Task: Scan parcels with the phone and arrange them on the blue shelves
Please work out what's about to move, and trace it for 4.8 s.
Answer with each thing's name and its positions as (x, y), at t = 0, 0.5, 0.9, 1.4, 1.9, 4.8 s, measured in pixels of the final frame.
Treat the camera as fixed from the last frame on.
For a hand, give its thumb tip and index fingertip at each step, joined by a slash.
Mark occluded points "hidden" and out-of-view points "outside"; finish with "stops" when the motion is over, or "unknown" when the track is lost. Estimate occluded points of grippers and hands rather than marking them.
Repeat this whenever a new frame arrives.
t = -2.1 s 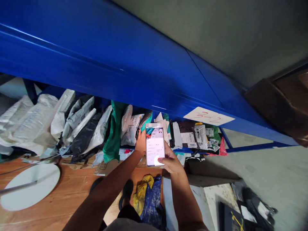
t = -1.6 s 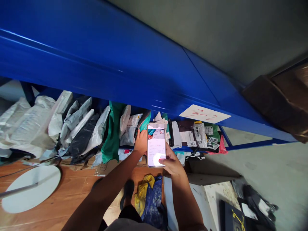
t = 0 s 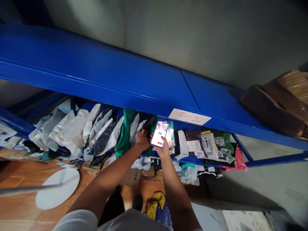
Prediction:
smartphone: (160, 134) (157, 134) (158, 130) (157, 130) (174, 131) (151, 142)
small teal mailer bag: (152, 133) (148, 132) (149, 132) (153, 143) (161, 130) (161, 130)
left hand: (151, 140)/(148, 139) (150, 144)/(147, 139) (151, 144)/(148, 139) (151, 143)/(150, 138) (155, 148)/(151, 139) (151, 142)/(152, 135)
right hand: (161, 137)/(160, 132) (153, 137)/(160, 130) (154, 130)/(157, 127) (155, 129)/(154, 128) (172, 134)/(171, 129) (149, 154)/(155, 137)

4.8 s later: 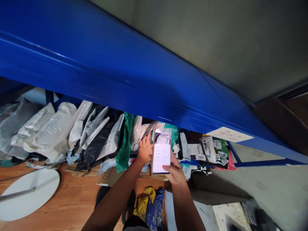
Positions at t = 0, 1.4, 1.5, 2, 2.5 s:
smartphone: (162, 151) (180, 155) (181, 157) (185, 159) (161, 133)
small teal mailer bag: (172, 133) (165, 135) (162, 135) (167, 134) (167, 134)
small black mailer bag: (150, 130) (154, 130) (154, 130) (165, 132) hidden
left hand: (154, 147)/(156, 138) (161, 139)/(155, 139) (159, 137)/(155, 137) (157, 142)/(157, 141) (153, 144)/(152, 134)
right hand: (163, 167)/(165, 144) (186, 168)/(184, 148) (188, 169)/(186, 149) (192, 168)/(188, 152) (165, 136)/(163, 129)

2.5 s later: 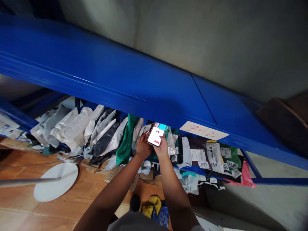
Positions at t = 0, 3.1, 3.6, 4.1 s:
smartphone: (157, 133) (139, 149) (140, 152) (153, 156)
right hand: (160, 137)/(160, 131) (137, 164)/(143, 144) (142, 167)/(143, 146) (157, 169)/(156, 150)

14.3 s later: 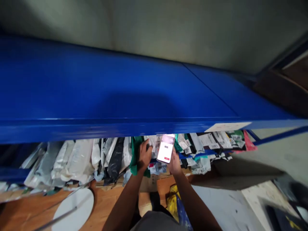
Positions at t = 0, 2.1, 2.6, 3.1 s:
smartphone: (166, 148) (157, 160) (173, 151) (177, 149)
large green mailer bag: (136, 154) hidden (137, 141) (145, 140)
right hand: (173, 150)/(169, 143) (165, 176)/(158, 153) (180, 157)/(174, 143) (184, 152)/(180, 142)

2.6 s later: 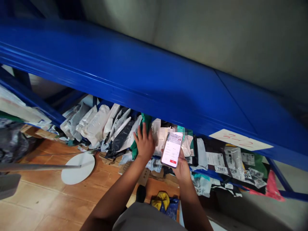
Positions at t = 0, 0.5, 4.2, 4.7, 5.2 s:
smartphone: (172, 149) (177, 150) (176, 156) (186, 174) (174, 166)
large green mailer bag: (143, 128) (151, 131) (152, 131) (151, 137) (151, 137)
left hand: (152, 139)/(149, 130) (165, 139)/(161, 135) (148, 134)/(149, 130) (147, 134)/(145, 131) unknown
right hand: (177, 157)/(177, 143) (183, 155)/(182, 145) (184, 167)/(179, 148) (197, 182)/(189, 164) (184, 174)/(176, 157)

